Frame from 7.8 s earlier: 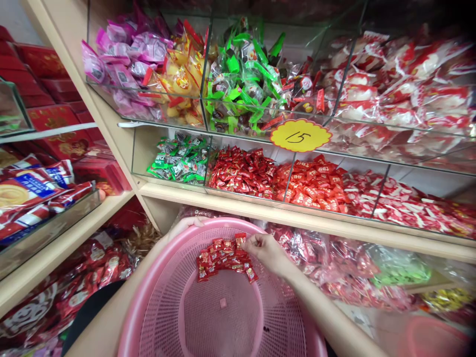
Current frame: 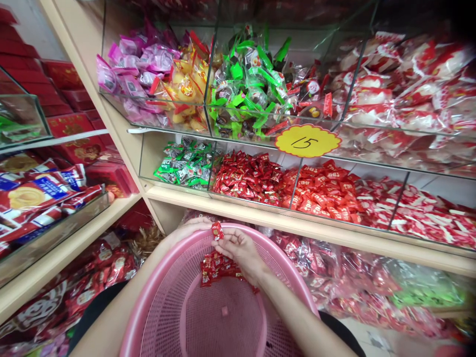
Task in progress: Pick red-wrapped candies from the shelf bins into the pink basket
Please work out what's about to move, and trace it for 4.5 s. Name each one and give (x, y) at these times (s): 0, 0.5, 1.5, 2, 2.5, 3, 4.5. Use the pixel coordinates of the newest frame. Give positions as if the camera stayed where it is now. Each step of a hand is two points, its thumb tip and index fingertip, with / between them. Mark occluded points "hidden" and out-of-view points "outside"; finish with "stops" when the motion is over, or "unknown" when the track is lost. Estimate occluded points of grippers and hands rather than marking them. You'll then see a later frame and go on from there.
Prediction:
red-wrapped candy: (217, 231) (218, 231) (216, 230) (225, 237) (227, 241) (223, 248) hidden
right hand: (222, 240)/(221, 233) (218, 241)/(217, 248) (219, 242)/(218, 241) (223, 236)/(227, 230) (226, 243)/(229, 240) (225, 244)/(225, 248) (272, 196)/(265, 192)

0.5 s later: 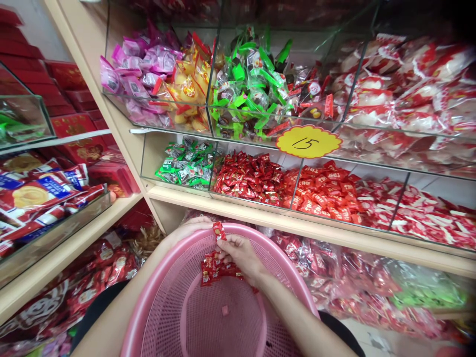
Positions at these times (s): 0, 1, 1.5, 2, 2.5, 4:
red-wrapped candy: (219, 231) (217, 230) (226, 237) (228, 241) (224, 248) hidden
right hand: (219, 241)/(218, 247) (220, 242)/(219, 241) (224, 235)/(228, 229) (227, 243)/(230, 240) (226, 244)/(225, 248) (273, 196)/(266, 192)

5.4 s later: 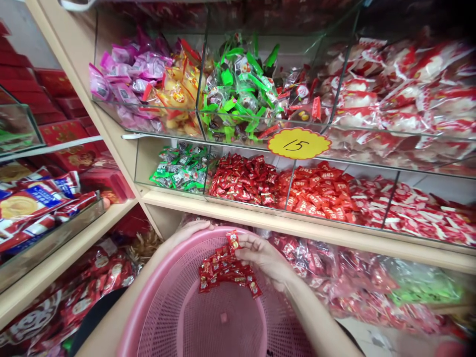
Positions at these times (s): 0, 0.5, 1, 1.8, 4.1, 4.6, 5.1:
red-wrapped candy: (233, 241) (232, 243) (231, 245) (207, 257) hidden hidden hidden
right hand: (237, 254)/(234, 242) (236, 250)/(231, 240) (236, 248)/(236, 244) (209, 253)/(208, 259) (259, 189)/(257, 193) (230, 239)/(231, 244) (232, 239)/(226, 237)

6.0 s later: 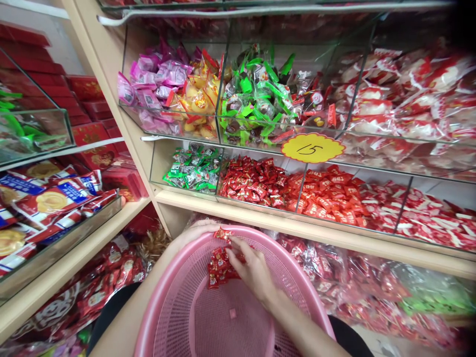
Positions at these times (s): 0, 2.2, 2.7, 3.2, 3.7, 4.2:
red-wrapped candy: hidden hidden hidden (235, 221) (223, 236) (228, 227)
right hand: (231, 252)/(228, 235) (216, 241)/(226, 235) (259, 192)/(263, 188) (238, 225)/(235, 228) (227, 234)/(224, 239) (233, 229)/(233, 230)

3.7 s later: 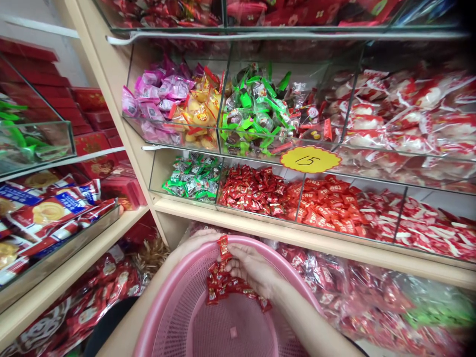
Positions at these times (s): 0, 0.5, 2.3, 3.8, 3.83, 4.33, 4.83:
red-wrapped candy: (224, 247) (228, 237) (233, 256) hidden hidden hidden hidden
red-wrapped candy: hidden hidden hidden (251, 208) (249, 215) (236, 246) (242, 243)
right hand: (228, 245)/(224, 250) (233, 240)/(233, 241) (239, 248)/(238, 250) (264, 209)/(261, 211) (262, 214)/(259, 217) (247, 245)/(247, 248) (250, 243)/(252, 247)

